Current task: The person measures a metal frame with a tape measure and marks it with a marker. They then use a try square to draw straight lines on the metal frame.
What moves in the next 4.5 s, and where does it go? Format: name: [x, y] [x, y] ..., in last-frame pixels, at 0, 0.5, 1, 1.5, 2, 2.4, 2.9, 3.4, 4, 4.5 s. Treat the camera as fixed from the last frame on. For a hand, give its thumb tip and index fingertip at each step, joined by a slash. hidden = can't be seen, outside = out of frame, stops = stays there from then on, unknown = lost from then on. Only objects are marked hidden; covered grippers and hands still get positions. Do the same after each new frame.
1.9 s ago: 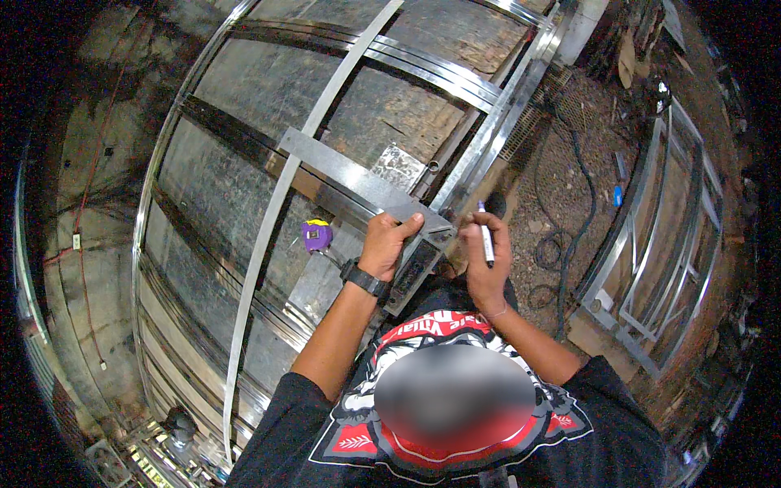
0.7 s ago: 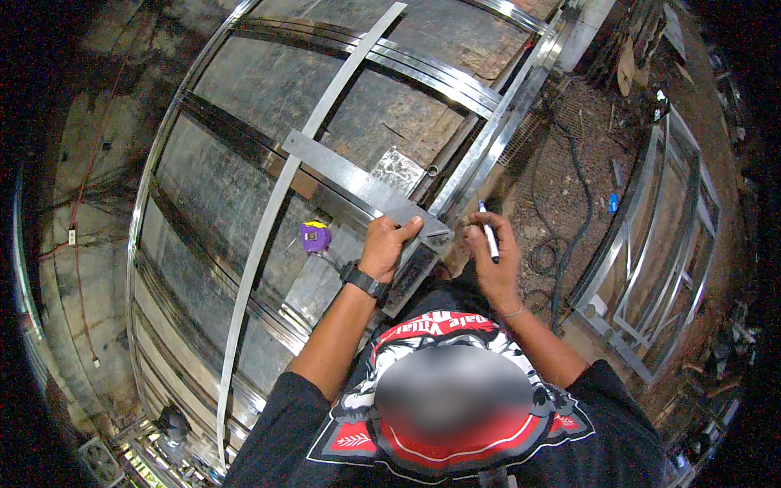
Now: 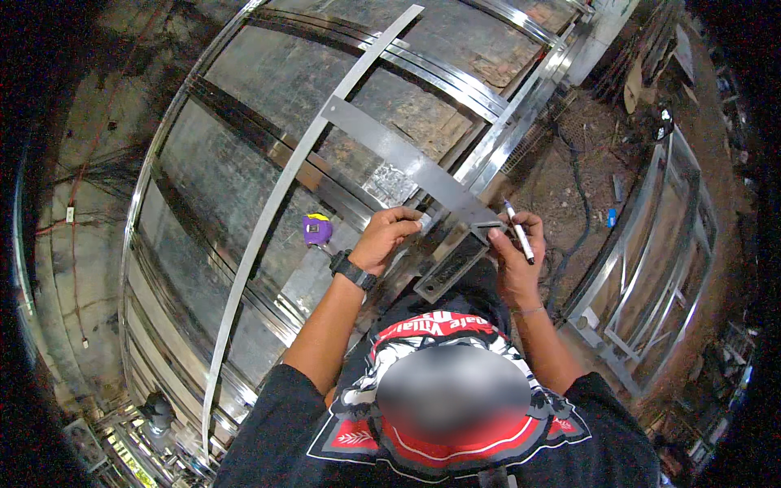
steel try square: [430, 178] [435, 170] [403, 184] [396, 187] [383, 198] [389, 189] [429, 169] [391, 181] [392, 183] [385, 183]
white marker pen: [520, 232] [515, 223] [484, 234] [476, 234] [465, 242] [472, 235] [507, 221] [479, 228] [479, 228] [505, 232]
long square metal tube: [461, 185] [470, 174] [463, 184] [460, 186] [452, 195] [456, 188] [472, 173] [460, 187] stops
left hand: [419, 225]/[423, 220] [421, 217]/[430, 211] [429, 213]/[418, 224] [419, 213]/[420, 218] [399, 202]/[415, 206] [400, 199]/[413, 205] [409, 194]/[428, 211] [436, 209]/[434, 218] [437, 202]/[425, 227] [427, 209]/[413, 230]
right hand: [490, 232]/[509, 218] [491, 223]/[508, 210] [461, 235]/[476, 223] [452, 236]/[466, 222] [439, 247]/[454, 231] [450, 238]/[465, 222] [483, 223]/[498, 208] [454, 232]/[470, 218] [453, 231]/[469, 218] [504, 222]/[494, 218]

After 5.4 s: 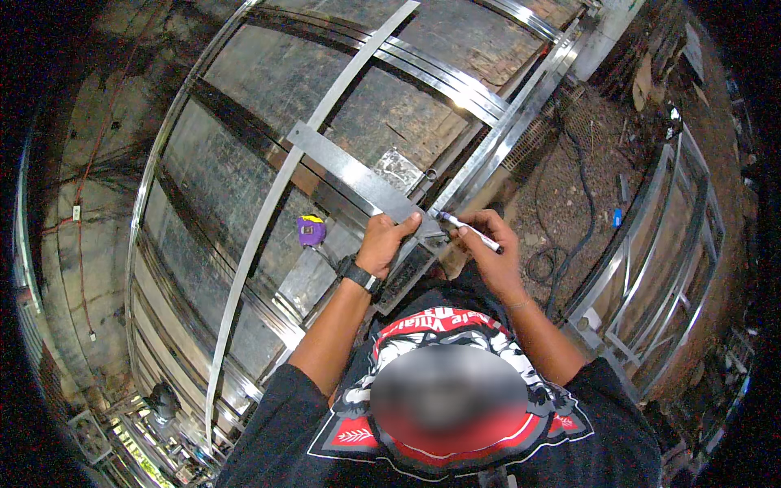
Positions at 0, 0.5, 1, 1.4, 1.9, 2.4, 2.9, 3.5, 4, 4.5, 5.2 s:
steel try square: [375, 190] [376, 191] [384, 182] [382, 184] [378, 185] [380, 183] [380, 189] [416, 179] [459, 145] [414, 157] [410, 158]
white marker pen: [470, 232] [485, 238] [477, 234] [475, 236] [483, 236] [472, 231] [467, 243] [506, 214] [539, 179] [498, 208] [523, 207]
long square metal tube: [450, 190] [450, 190] [450, 190] [450, 190] [450, 190] [450, 190] [450, 190] [462, 173] [489, 147] [476, 169] [477, 163]
left hand: [417, 216]/[407, 237] [422, 213]/[397, 240] [428, 215]/[423, 226] [429, 214]/[424, 224] [422, 215]/[415, 228] [428, 214]/[420, 228] [419, 218]/[421, 222] [425, 208]/[431, 206] [438, 189]/[448, 188] [453, 192]/[452, 195] [451, 183]/[449, 195]
right hand: [460, 229]/[459, 221] [466, 238]/[473, 227] [450, 239]/[466, 226] [448, 238]/[465, 224] [476, 227]/[471, 221] [460, 224]/[457, 218] [441, 243]/[457, 230] [481, 216]/[495, 203] [517, 181]/[529, 168] [475, 205]/[488, 196] [516, 197]/[511, 192]

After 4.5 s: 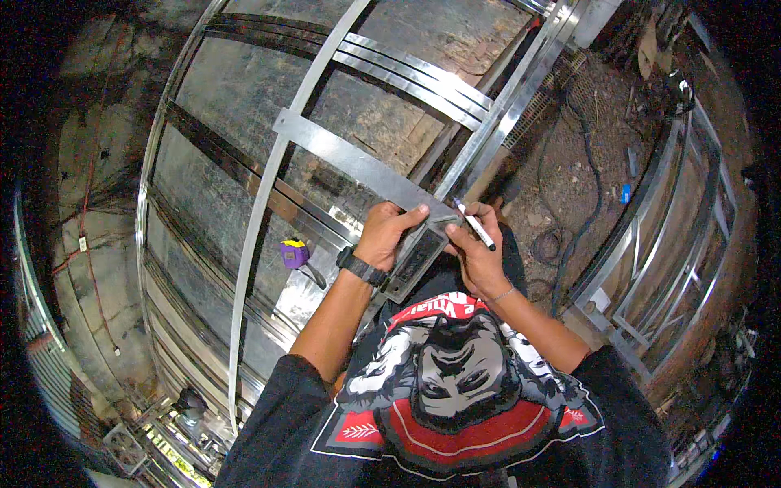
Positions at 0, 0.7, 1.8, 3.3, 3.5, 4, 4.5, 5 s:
white marker pen: [476, 226] [502, 226] [472, 228] [481, 221] [481, 220] [481, 221] [485, 212] [487, 223]
left hand: [425, 212]/[427, 212] [420, 205]/[420, 217] [421, 204]/[422, 211] [430, 198]/[430, 203] [430, 199]/[430, 204] stops
right hand: [450, 225]/[465, 212] [493, 215]/[489, 208] [444, 231]/[461, 212] [454, 220]/[470, 205] [453, 220]/[469, 205] [457, 220]/[468, 208] [472, 207]/[471, 200] [476, 220]/[475, 213]

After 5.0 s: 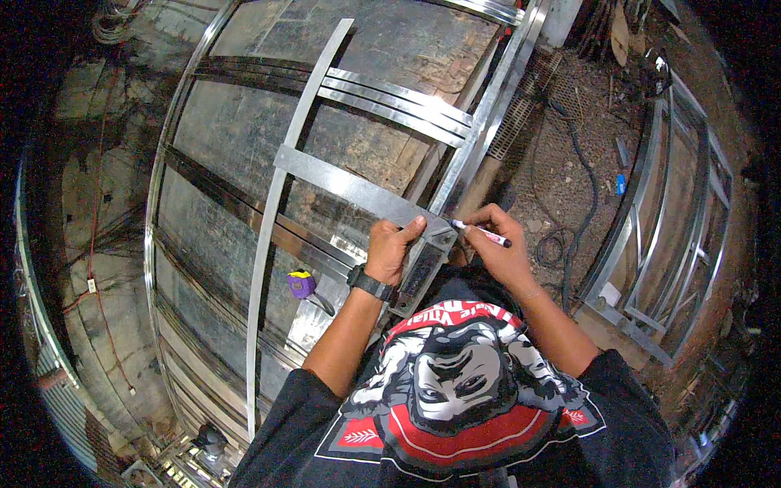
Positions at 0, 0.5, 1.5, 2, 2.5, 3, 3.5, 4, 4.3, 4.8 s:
steel try square: [376, 200] [379, 199] [386, 190] [386, 189] [383, 191] [382, 194] [381, 195] [390, 187] stops
white marker pen: [480, 232] [476, 230] [482, 227] [483, 226] [504, 223] [476, 222] [489, 224] stops
left hand: [422, 221]/[417, 233] [420, 220]/[425, 225] [430, 210]/[433, 213] [429, 208]/[429, 223] [430, 205]/[429, 225] [427, 208]/[426, 226] [423, 214]/[425, 222] [437, 210]/[439, 212] stops
right hand: [468, 230]/[467, 224] [449, 233]/[464, 217] [456, 223]/[472, 211] [455, 224]/[471, 210] [496, 214]/[490, 203] [462, 221]/[461, 212] [465, 228]/[476, 211] [462, 225]/[475, 211] stops

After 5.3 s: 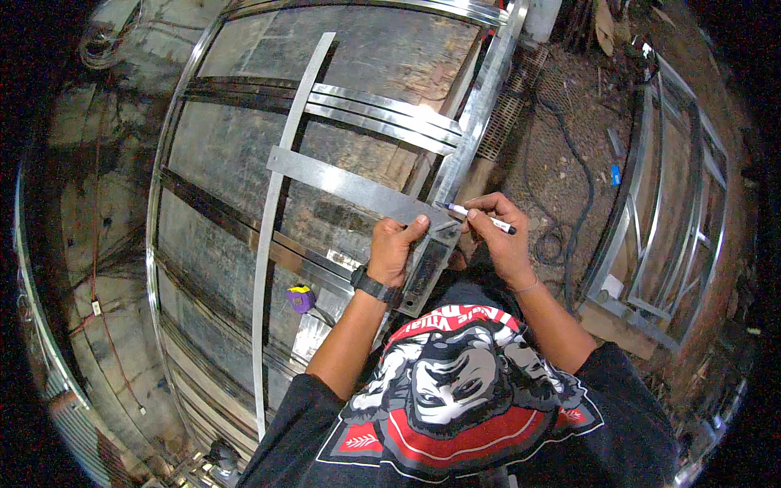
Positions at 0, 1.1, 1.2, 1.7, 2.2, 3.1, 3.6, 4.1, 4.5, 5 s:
steel try square: [378, 199] [380, 200] [390, 184] [396, 162] [385, 159] [392, 166] [390, 167] [389, 168] [400, 165] [404, 155]
white marker pen: [481, 217] [479, 224] [490, 210] [492, 185] [488, 183] [512, 195] [493, 182] [514, 186] [500, 191] [504, 186]
left hand: [427, 216]/[429, 225] [421, 227]/[425, 222] [423, 223]/[429, 213] [439, 191]/[440, 192] [436, 177]/[441, 181] [439, 186]/[443, 191] [438, 185]/[441, 194] [434, 188]/[437, 198] [444, 187]/[447, 192] [453, 169]/[450, 188]
right hand: [472, 212]/[467, 208] [453, 231]/[466, 211] [462, 217]/[477, 199] [467, 192]/[476, 176] [463, 191]/[473, 174] [499, 186]/[493, 180] [481, 179]/[478, 175] [497, 184]/[497, 174] [474, 194]/[487, 175] [479, 188]/[490, 174]

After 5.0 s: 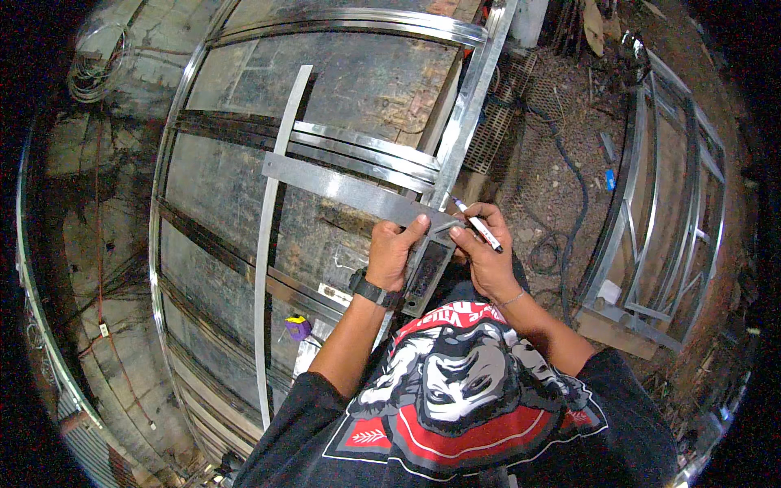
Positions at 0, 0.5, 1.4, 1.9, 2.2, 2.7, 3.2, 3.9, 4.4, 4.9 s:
white marker pen: [480, 226] [479, 228] [478, 227] [482, 225] [476, 225] [481, 228] [486, 226] [488, 224] [490, 224] [511, 229]
left hand: [427, 215]/[426, 232] [425, 219]/[427, 231] [422, 213]/[424, 235] [420, 219]/[419, 237] [422, 217]/[425, 232] [423, 215]/[420, 234] [431, 212]/[435, 213] [434, 207]/[432, 224] [434, 212]/[436, 218] [432, 211]/[429, 226]
right hand: [454, 231]/[466, 214] [453, 233]/[465, 215] [456, 232]/[464, 215] [467, 222]/[466, 213] [462, 224]/[460, 215] [455, 235]/[466, 213] [458, 228]/[473, 209] [460, 225]/[475, 206] [460, 226]/[475, 208] [499, 219]/[497, 209]

